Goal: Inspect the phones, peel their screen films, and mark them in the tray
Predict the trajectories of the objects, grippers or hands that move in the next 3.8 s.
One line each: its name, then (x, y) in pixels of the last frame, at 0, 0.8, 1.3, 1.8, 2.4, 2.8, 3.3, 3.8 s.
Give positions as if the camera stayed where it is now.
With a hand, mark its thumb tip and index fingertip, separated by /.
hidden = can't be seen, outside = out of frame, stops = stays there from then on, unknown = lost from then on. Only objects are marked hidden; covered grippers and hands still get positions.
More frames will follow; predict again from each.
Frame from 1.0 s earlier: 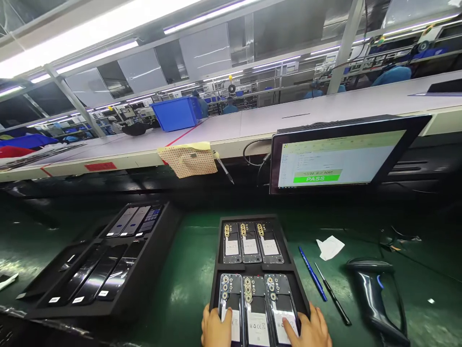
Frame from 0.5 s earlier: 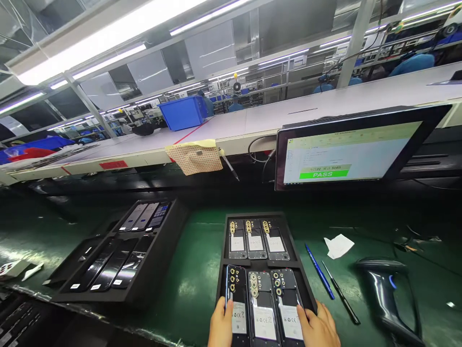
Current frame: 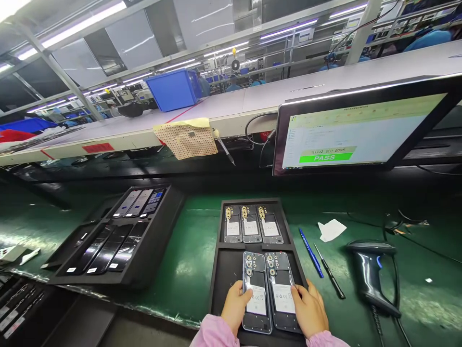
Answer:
smartphone with purple wallpaper: (258, 301) (251, 296) (254, 286) (265, 269) (260, 280) stops
blue-edged smartphone: (255, 291) (254, 293) (254, 284) (269, 277) (260, 286) stops
smartphone with pink wallpaper: (283, 291) (266, 286) (256, 283) (273, 285) (259, 293) stops
left hand: (254, 289)/(253, 291) (238, 275)/(245, 278) (252, 292)/(250, 288) (252, 297)/(254, 279) (234, 277)/(240, 273) (234, 278)/(241, 278) stops

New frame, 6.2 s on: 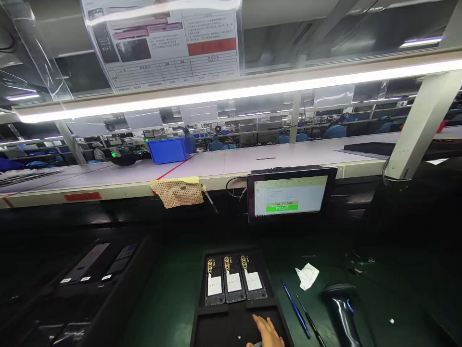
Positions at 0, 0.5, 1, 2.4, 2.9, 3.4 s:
smartphone with purple wallpaper: hidden hidden (233, 327) outside outside outside
blue-edged smartphone: hidden hidden (233, 333) outside outside outside
smartphone with pink wallpaper: hidden hidden (235, 341) outside outside outside

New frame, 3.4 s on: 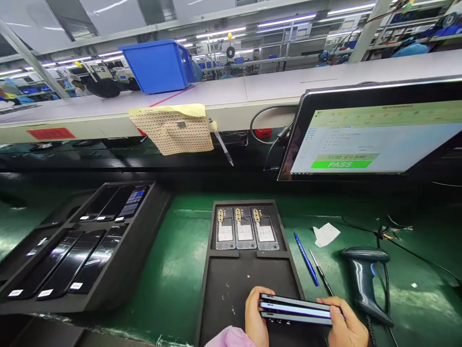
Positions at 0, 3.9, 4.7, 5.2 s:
smartphone with purple wallpaper: (295, 302) (249, 331) (286, 310) (272, 287)
blue-edged smartphone: (295, 309) (227, 316) (232, 320) (237, 326)
smartphone with pink wallpaper: (295, 318) (222, 312) (210, 301) (215, 305)
left hand: (258, 289)/(268, 297) (228, 326)/(265, 318) (217, 303)/(246, 303) (217, 317)/(254, 324)
right hand: (332, 305)/(323, 303) (287, 296)/(277, 277) (284, 309)/(281, 272) (266, 291)/(274, 264)

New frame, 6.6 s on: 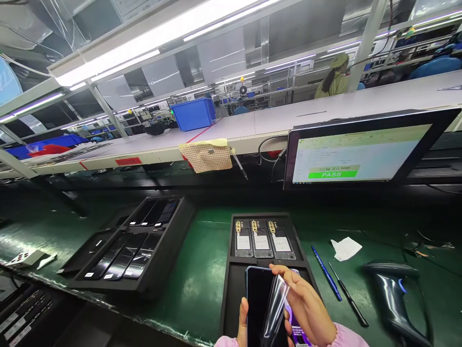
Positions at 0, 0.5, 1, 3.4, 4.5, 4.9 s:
smartphone with pink wallpaper: hidden hidden hidden (242, 307) (257, 313) (263, 316)
clear screen film: (276, 307) (289, 311) (291, 311) hidden hidden hidden
right hand: (288, 278)/(279, 279) (290, 272)/(277, 266) (291, 273)/(282, 271) (273, 291)/(275, 283) (284, 289)/(284, 299) (284, 276)/(284, 286)

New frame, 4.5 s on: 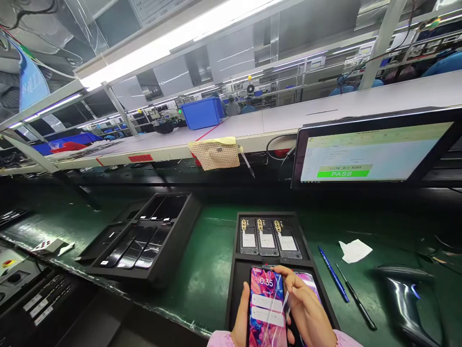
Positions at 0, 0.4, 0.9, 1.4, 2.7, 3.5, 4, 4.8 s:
smartphone with pink wallpaper: (261, 308) (267, 311) (267, 309) (244, 304) hidden hidden (249, 250) (249, 250)
smartphone with white label: (248, 235) (248, 235) (248, 235) (248, 235) (248, 235) (248, 236) (246, 245) (259, 241)
smartphone with white label: (287, 238) (287, 238) (287, 238) (287, 238) (287, 238) (286, 238) (285, 248) (291, 243)
right hand: (290, 285)/(290, 294) (290, 273)/(290, 281) (288, 268)/(276, 264) (333, 287)/(328, 282) (292, 247)/(293, 246) (294, 247)/(298, 248) (300, 255)/(297, 261) (299, 245)/(295, 252)

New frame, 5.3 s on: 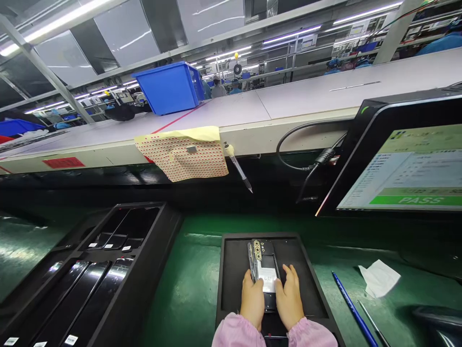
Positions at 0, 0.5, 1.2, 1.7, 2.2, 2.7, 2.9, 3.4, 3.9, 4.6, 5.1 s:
smartphone with white label: (254, 270) (272, 258) (267, 275) (266, 287) (265, 288) (266, 288) (266, 289) (267, 290) (264, 289) (263, 287) (277, 287)
smartphone with white label: (260, 275) (267, 253) (265, 270) (265, 280) (264, 283) (267, 282) (268, 283) (268, 284) (265, 283) (264, 281) (277, 282)
smartphone with white label: (267, 273) (279, 261) (269, 281) (266, 294) (266, 295) (266, 295) (266, 296) (267, 297) (263, 296) (263, 294) (275, 295)
left hand: (256, 280)/(251, 268) (266, 286)/(264, 270) (249, 267)/(251, 278) (244, 279)/(249, 283) (243, 280)/(251, 284) (243, 281)/(251, 284) (243, 281)/(250, 284) (243, 281)/(251, 284) (243, 281)/(251, 285) (244, 281)/(252, 283) (266, 295)/(274, 287)

